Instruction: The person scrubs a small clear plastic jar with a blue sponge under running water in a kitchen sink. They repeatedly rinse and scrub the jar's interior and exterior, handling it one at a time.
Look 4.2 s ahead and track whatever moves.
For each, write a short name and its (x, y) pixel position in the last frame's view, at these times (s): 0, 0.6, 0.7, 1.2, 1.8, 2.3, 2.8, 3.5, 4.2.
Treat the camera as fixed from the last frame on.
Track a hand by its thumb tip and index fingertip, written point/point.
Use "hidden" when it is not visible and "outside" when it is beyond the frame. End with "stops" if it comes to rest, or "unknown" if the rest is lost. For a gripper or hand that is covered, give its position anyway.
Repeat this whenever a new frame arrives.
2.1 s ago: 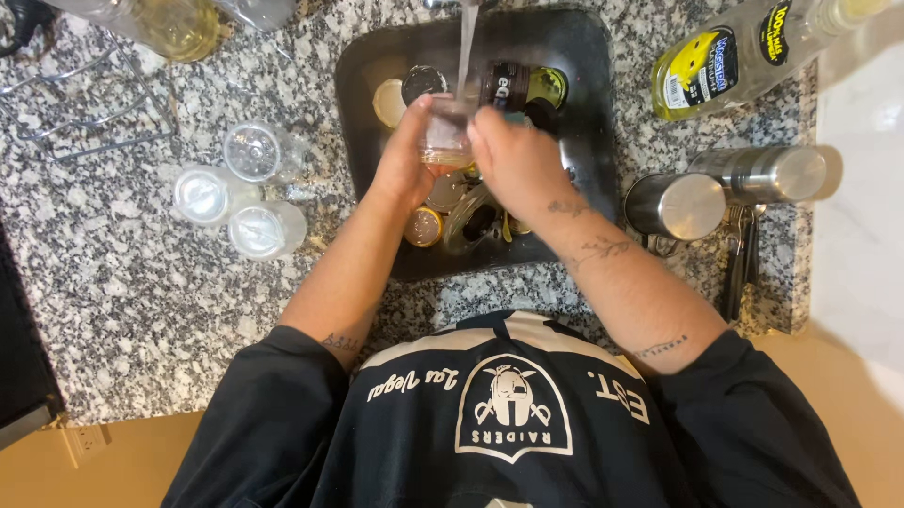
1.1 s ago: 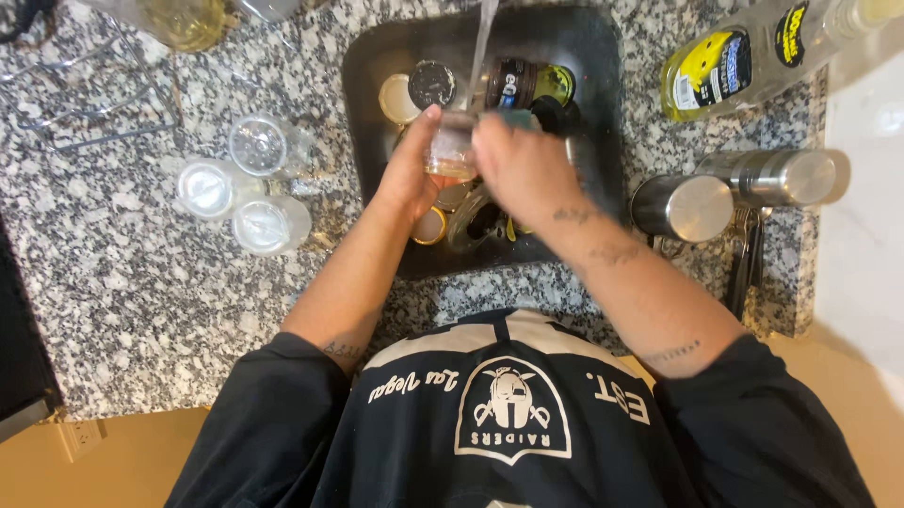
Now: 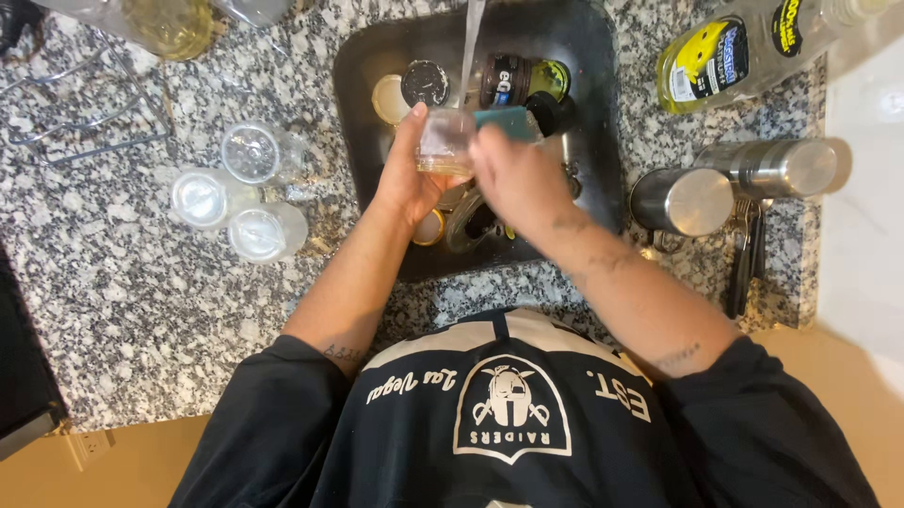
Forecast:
small clear jar: (445, 141) (445, 123) (439, 113) (447, 111) (450, 122) (445, 168) stops
small kitchen knife: (465, 145) (467, 116) (458, 116) (475, 107) (472, 120) (493, 157) (479, 165) (474, 154) (470, 144)
left hand: (421, 106)/(456, 123) (415, 88)/(450, 104) (410, 80)/(453, 92) (416, 79)/(454, 83) (433, 104)/(441, 86) (407, 156)/(431, 117) (415, 153)/(435, 134) (421, 146)/(457, 148) (423, 139)/(437, 139)
right hand: (469, 148)/(481, 154) (476, 132)/(483, 138) (473, 131)/(483, 140) (482, 122)/(491, 142) (479, 138)/(486, 151) (474, 193)/(499, 173) (456, 213)/(496, 182) (452, 210)/(487, 174) (451, 207)/(487, 173)

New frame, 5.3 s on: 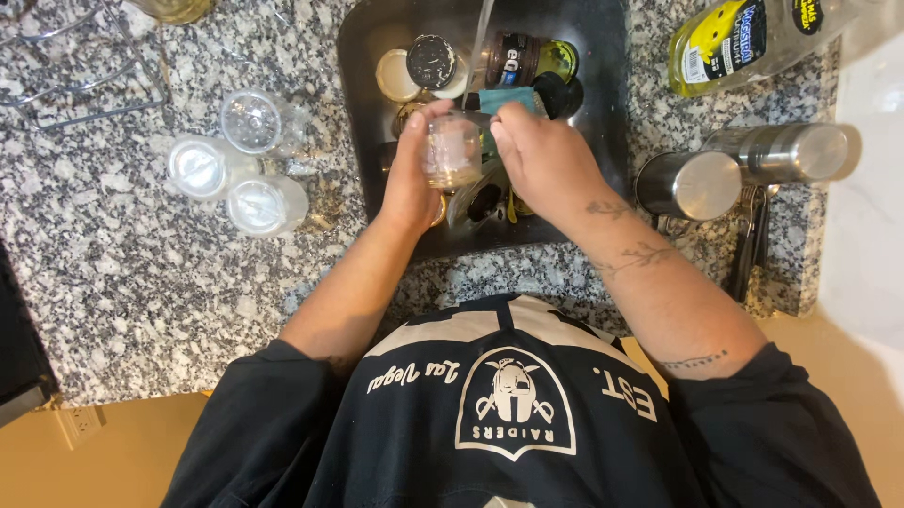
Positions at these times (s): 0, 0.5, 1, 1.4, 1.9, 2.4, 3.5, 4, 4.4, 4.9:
small clear jar: (453, 151) (454, 160) (453, 164) (453, 167) (452, 172) stops
small kitchen knife: (483, 120) (465, 157) (466, 158) (471, 141) (466, 156) (466, 172) (468, 162) (479, 147) (460, 172) (456, 180)
left hand: (413, 119)/(449, 103) (424, 130)/(450, 122) (422, 129)/(454, 129) (421, 129)/(458, 137) (422, 130)/(459, 146) (425, 132)/(460, 149) (432, 133)/(459, 151) (430, 132)/(463, 141) (427, 142)/(451, 155) (431, 142)/(445, 151)
right hand: (494, 130)/(502, 136) (473, 170)/(486, 168) (468, 176)/(487, 170) (475, 161)/(491, 169) (476, 171)/(489, 170) (476, 179)/(490, 184) (479, 174)/(491, 174) (492, 154)/(497, 154) (470, 173)/(479, 181) (467, 179)/(476, 184)

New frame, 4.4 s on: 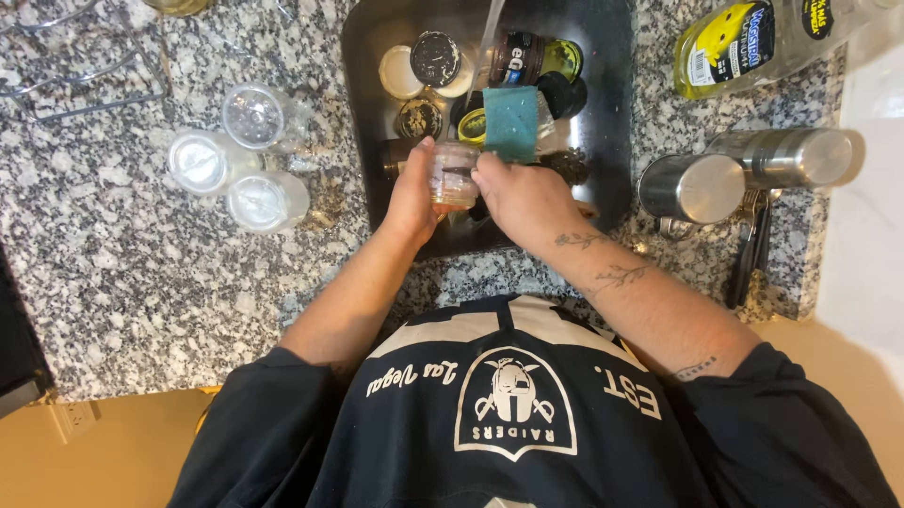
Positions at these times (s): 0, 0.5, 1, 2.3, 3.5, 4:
small clear jar: (453, 175) (454, 176) (453, 155) (444, 166) (444, 161) (451, 158)
small kitchen knife: (465, 171) (460, 179) (502, 139) (484, 169) (480, 156) (485, 140)
left hand: (431, 140)/(455, 153) (435, 140)/(448, 149) (419, 127)/(452, 125) (406, 160)/(422, 126) (401, 152)/(419, 126) (398, 134)/(443, 125)
right hand: (474, 172)/(483, 180) (472, 179)/(480, 183) (509, 161)/(506, 165) (488, 177)/(483, 210) (480, 182)/(475, 197) (500, 161)/(495, 181)

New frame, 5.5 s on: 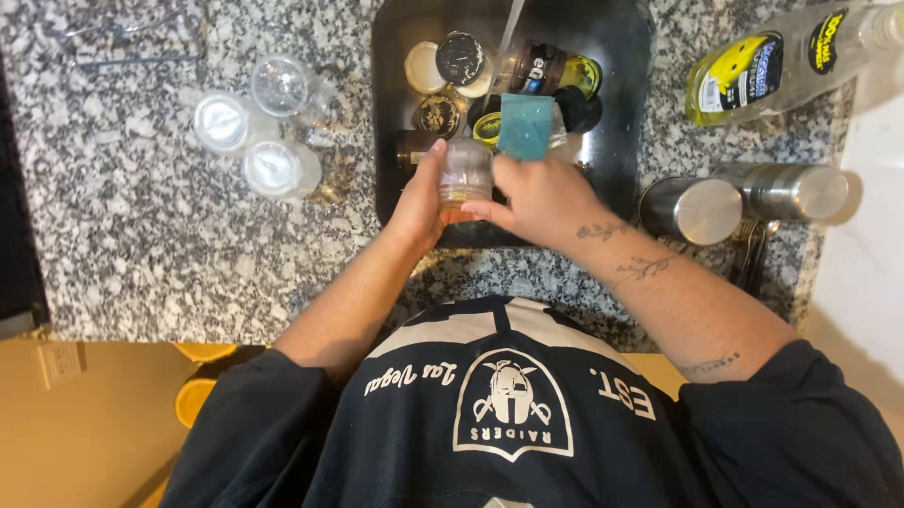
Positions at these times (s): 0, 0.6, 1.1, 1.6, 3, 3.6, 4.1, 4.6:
small clear jar: (465, 172) (464, 178) (455, 176) (472, 187) (446, 162) (451, 132) (488, 59) (485, 70)
small kitchen knife: hidden hidden hidden hidden hidden (490, 134) (552, 101) (514, 71)
left hand: (442, 143)/(466, 159) (442, 156)/(457, 163) (436, 146)/(453, 158) (459, 157)/(468, 154) (427, 124)/(439, 133) (432, 94)/(440, 97) (470, 27)/(479, 18) (443, 32)/(462, 35)
right hand: (465, 213)/(514, 186) (473, 231)/(517, 197) (432, 232)/(491, 199) (446, 238)/(502, 227) (450, 206)/(495, 189) (462, 171)/(499, 178) (554, 123)/(548, 147) (509, 89)/(511, 114)

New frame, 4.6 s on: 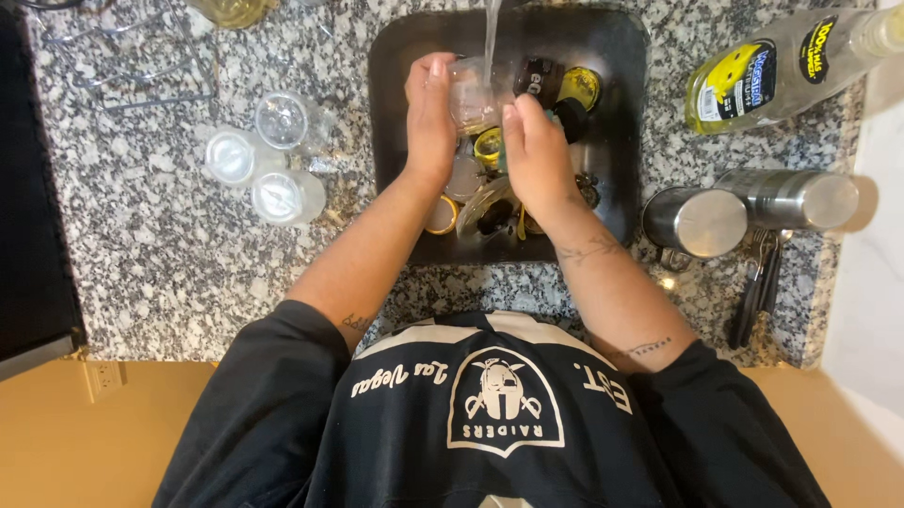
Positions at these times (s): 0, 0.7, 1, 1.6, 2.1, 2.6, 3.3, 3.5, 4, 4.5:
small clear jar: (476, 97) (478, 102) (474, 137) (470, 140) (467, 149) (465, 151) (459, 155) stops
small kitchen knife: (506, 96) (506, 104) (504, 122) (494, 111) (490, 114) (487, 116) hidden hidden hidden hidden
left hand: (432, 65)/(453, 65) (443, 64)/(475, 73) (461, 83)/(487, 111) (448, 105)/(470, 114) (444, 118)/(471, 128) (442, 120)/(456, 123) (442, 122)/(454, 126) (439, 125)/(450, 130) (438, 121)/(454, 138) (433, 123)/(451, 141)
right hand: (502, 114)/(506, 137) (509, 124)/(513, 139) (478, 173)/(521, 146) (465, 188)/(512, 133) (461, 190)/(505, 147) (458, 184)/(499, 147) (455, 184)/(490, 156) (449, 193)/(490, 158) (449, 180)/(488, 160) (449, 180)/(481, 167)

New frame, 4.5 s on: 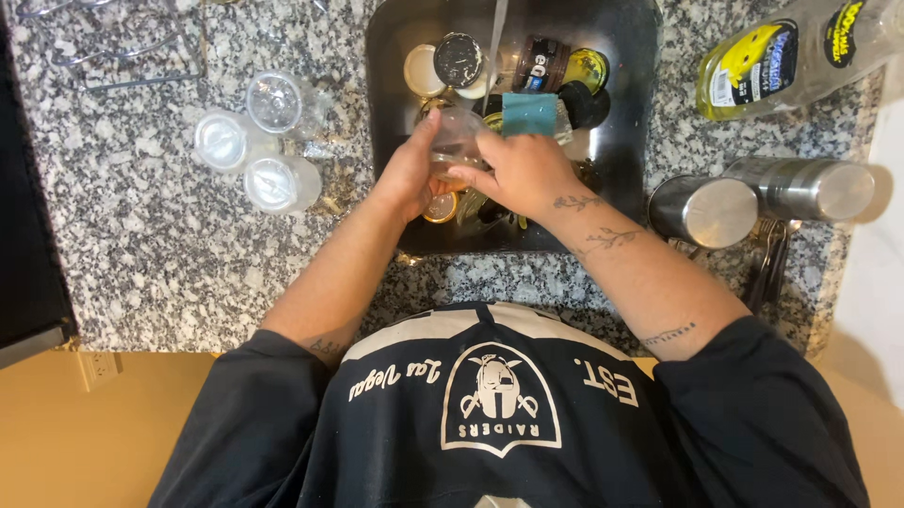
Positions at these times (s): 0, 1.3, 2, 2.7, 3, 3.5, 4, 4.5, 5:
small clear jar: (458, 143) (446, 143) (494, 77) (478, 105) (476, 111) (469, 107) (468, 140) (469, 156) (462, 155)
small kitchen knife: hidden (485, 123) (553, 91) (497, 100) (502, 93) (486, 110) (509, 117) hidden hidden
left hand: (435, 106)/(454, 126) (427, 114)/(435, 110) (466, 42)/(489, 48) (453, 86)/(464, 73) (452, 92)/(463, 77) (445, 88)/(458, 75) (442, 81)/(482, 108) (445, 103)/(479, 134) (438, 107)/(473, 136)
right hand: (452, 167)/(485, 154) (489, 140)/(503, 146) (556, 115)/(552, 135) (509, 116)/(519, 121) (504, 116)/(511, 122) (496, 122)/(502, 122) (496, 177)/(528, 146) (470, 199)/(519, 141) (464, 200)/(511, 144)

